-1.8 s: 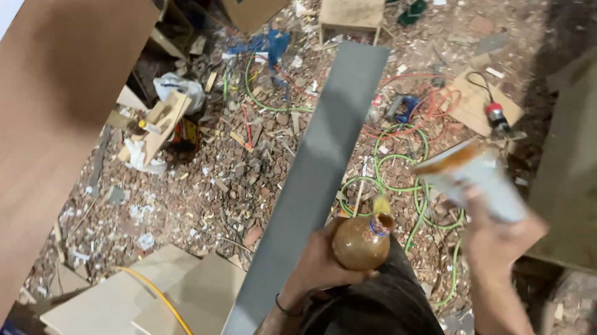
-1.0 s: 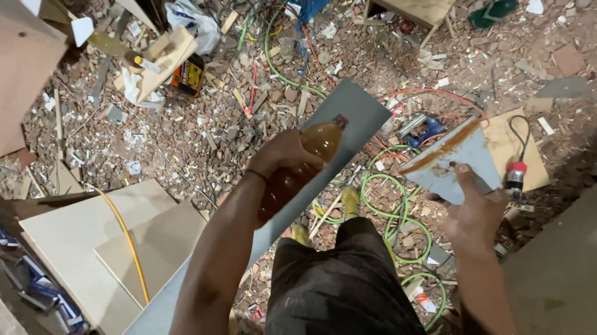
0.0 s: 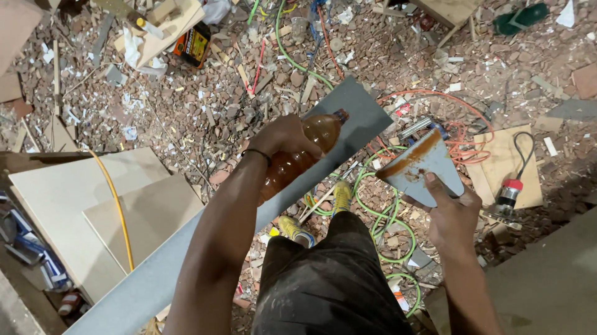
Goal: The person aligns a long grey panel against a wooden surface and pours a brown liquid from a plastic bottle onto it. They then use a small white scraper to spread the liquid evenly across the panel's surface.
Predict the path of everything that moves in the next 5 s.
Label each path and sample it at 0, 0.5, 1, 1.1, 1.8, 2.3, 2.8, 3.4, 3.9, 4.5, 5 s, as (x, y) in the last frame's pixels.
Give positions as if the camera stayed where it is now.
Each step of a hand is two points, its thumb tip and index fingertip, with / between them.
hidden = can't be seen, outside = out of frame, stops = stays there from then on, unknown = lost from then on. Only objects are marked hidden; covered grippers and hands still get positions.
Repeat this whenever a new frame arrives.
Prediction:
plastic bottle of brown liquid: (295, 156) (239, 213) (196, 252) (187, 257) (118, 266) (114, 279) (111, 282) (117, 273) (114, 271) (163, 258) (224, 267)
small white scraper: (422, 169) (395, 156) (270, 192) (240, 207) (308, 156) (324, 114) (351, 82) (362, 84) (413, 48) (374, 97) (347, 105)
left hand: (315, 158)/(300, 143) (257, 220)/(251, 200) (217, 263)/(207, 223) (202, 272)/(197, 228) (155, 261)/(117, 251) (129, 274)/(82, 295) (123, 274)/(75, 299) (130, 270)/(79, 298) (127, 261)/(98, 269) (131, 263)/(138, 248) (250, 287)/(220, 243)
right hand: (431, 177)/(431, 169) (404, 167)/(406, 157) (287, 196)/(271, 187) (256, 208)/(241, 202) (318, 163)/(322, 147) (335, 115)/(336, 109) (350, 86)/(360, 69) (355, 91)/(370, 82) (406, 58)/(415, 44) (391, 116)/(374, 96) (361, 120)/(347, 114)

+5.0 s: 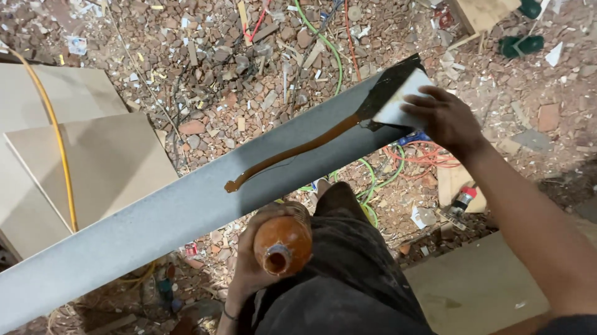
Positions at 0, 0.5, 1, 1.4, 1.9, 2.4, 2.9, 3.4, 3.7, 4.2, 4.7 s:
plastic bottle of brown liquid: (283, 240) (218, 250) (165, 247) (164, 241) (176, 238) (170, 239) (205, 228) (176, 230) (170, 230) (184, 230) (183, 227)
small white scraper: (407, 100) (430, 117) (391, 102) (402, 148) (394, 97) (334, 85) (379, 90) (393, 76) (386, 77) (363, 55) (370, 100)
left hand: (306, 265)/(284, 214) (250, 264)/(214, 224) (198, 246)/(137, 234) (196, 231)/(140, 222) (198, 233)/(148, 221) (207, 235)/(162, 218) (213, 262)/(214, 252) (199, 268)/(165, 249) (200, 227)/(151, 212) (210, 228)/(161, 212) (211, 230)/(161, 211)
right hand: (417, 119)/(404, 109) (451, 135)/(429, 122) (389, 122)/(393, 104) (413, 168)/(394, 160) (393, 119)/(391, 107) (335, 98)/(336, 79) (357, 104)/(369, 90) (379, 85)/(379, 70) (387, 99)/(387, 80) (364, 65)/(375, 51) (375, 119)/(365, 104)

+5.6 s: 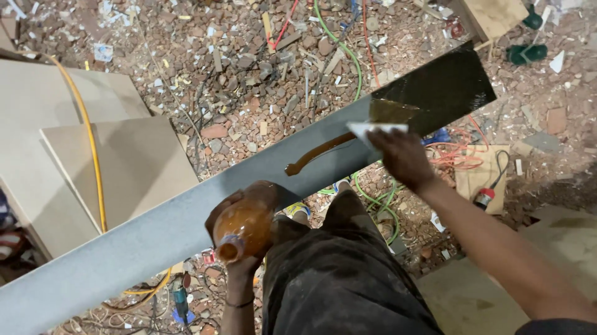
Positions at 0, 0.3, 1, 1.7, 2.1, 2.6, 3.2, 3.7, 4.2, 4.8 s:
plastic bottle of brown liquid: (247, 221) (254, 219) (211, 228) (209, 226) (215, 225) (211, 233) (205, 235) (169, 242) (166, 239) (165, 265)
small white scraper: (373, 132) (403, 123) (402, 116) (357, 118) (371, 119) (353, 159) (355, 195) (338, 134) (339, 167) (364, 131)
left hand: (269, 242)/(249, 223) (270, 242)/(235, 210) (240, 226)/(185, 212) (239, 224)/(184, 210) (246, 224)/(191, 209) (244, 225)/(196, 217) (233, 229)/(179, 213) (201, 247)/(147, 224) (197, 245)/(150, 217) (205, 242)/(152, 219)
right hand: (388, 142)/(373, 132) (411, 136)/(402, 122) (407, 132)/(406, 119) (355, 135)/(349, 118) (361, 137)/(354, 130) (362, 172)/(349, 157) (380, 197)/(358, 184) (345, 152)/(331, 146) (363, 184)/(339, 172) (363, 149)/(360, 139)

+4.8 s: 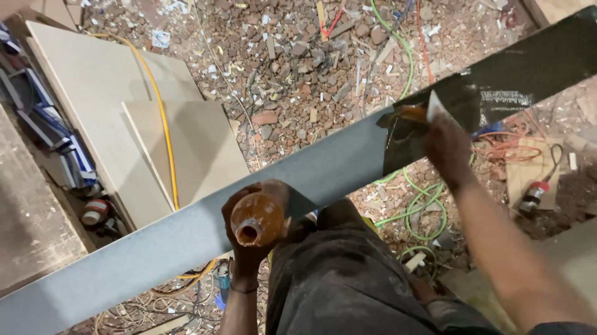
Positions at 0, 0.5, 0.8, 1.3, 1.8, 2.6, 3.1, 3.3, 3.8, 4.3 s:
plastic bottle of brown liquid: (261, 213) (265, 218) (249, 230) (224, 241) (227, 240) (220, 246) (206, 251) (208, 249) (148, 278) (139, 282)
small white scraper: (436, 107) (370, 138) (396, 129) (369, 131) (399, 126) (354, 149) (353, 190) (354, 152) (346, 143) (285, 197)
left hand: (296, 197)/(253, 170) (287, 209)/(242, 183) (272, 230)/(224, 206) (254, 239)/(204, 219) (258, 242)/(207, 216) (231, 233)/(189, 215) (215, 253)/(164, 237) (209, 261)/(158, 245) (182, 273)/(125, 262) (173, 276)/(113, 266)
right hand: (433, 125)/(430, 116) (375, 153)/(363, 138) (396, 153)/(389, 140) (376, 150)/(368, 134) (407, 144)/(400, 131) (361, 171)/(344, 162) (371, 210)/(351, 196) (361, 173)/(354, 165) (343, 155)/(346, 157) (299, 204)/(287, 192)

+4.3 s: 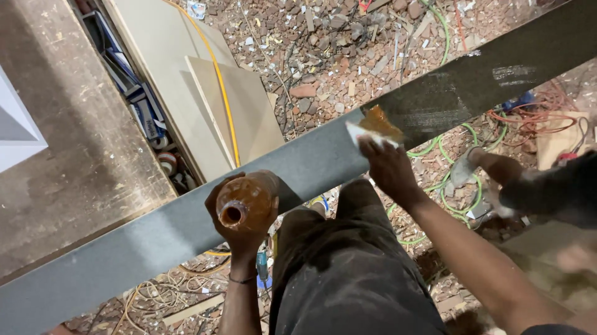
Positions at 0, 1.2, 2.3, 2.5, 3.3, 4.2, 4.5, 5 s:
plastic bottle of brown liquid: (247, 200) (245, 192) (206, 215) (178, 245) (130, 254) (133, 259) (129, 249) (127, 251)
small white scraper: (367, 137) (395, 125) (344, 178) (346, 127) (283, 132) (246, 155) (288, 175) (292, 185)
left hand: (275, 198)/(225, 181) (275, 187)/(229, 177) (238, 209)/(193, 203) (208, 235)/(172, 231) (163, 252)/(111, 241) (163, 248)/(108, 246) (160, 243)/(103, 234) (159, 254)/(107, 233)
right hand: (381, 144)/(370, 132) (406, 135)/(395, 125) (373, 188)/(342, 183) (353, 149)/(344, 139) (283, 151)/(274, 135) (251, 165)/(243, 154) (308, 182)/(292, 167) (313, 189)/(291, 183)

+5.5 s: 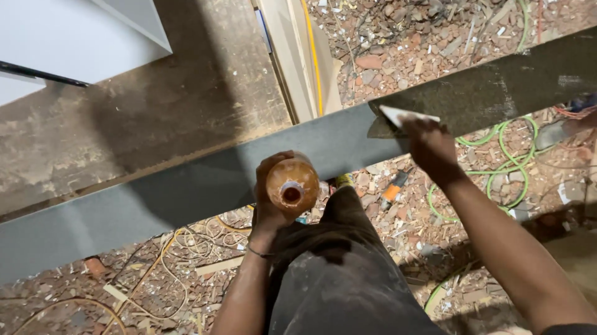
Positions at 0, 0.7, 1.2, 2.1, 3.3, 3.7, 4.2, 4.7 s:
plastic bottle of brown liquid: (291, 183) (284, 188) (247, 195) (205, 200) (211, 203) (197, 211) (129, 241) (130, 246)
small white scraper: (403, 116) (366, 133) (313, 119) (274, 133) (287, 166) (293, 176) (262, 171) (245, 148)
left hand: (316, 194)/(280, 157) (311, 197)/(273, 161) (276, 209)/(239, 173) (230, 211)/(194, 178) (237, 212)/(200, 178) (222, 221)/(183, 189) (166, 243)/(116, 222) (164, 250)/(114, 227)
right hand: (409, 134)/(397, 123) (380, 150)/(368, 134) (326, 133)/(331, 115) (288, 147)/(289, 145) (302, 173)/(286, 160) (308, 189)/(289, 174) (265, 179)/(266, 167) (248, 167)/(251, 163)

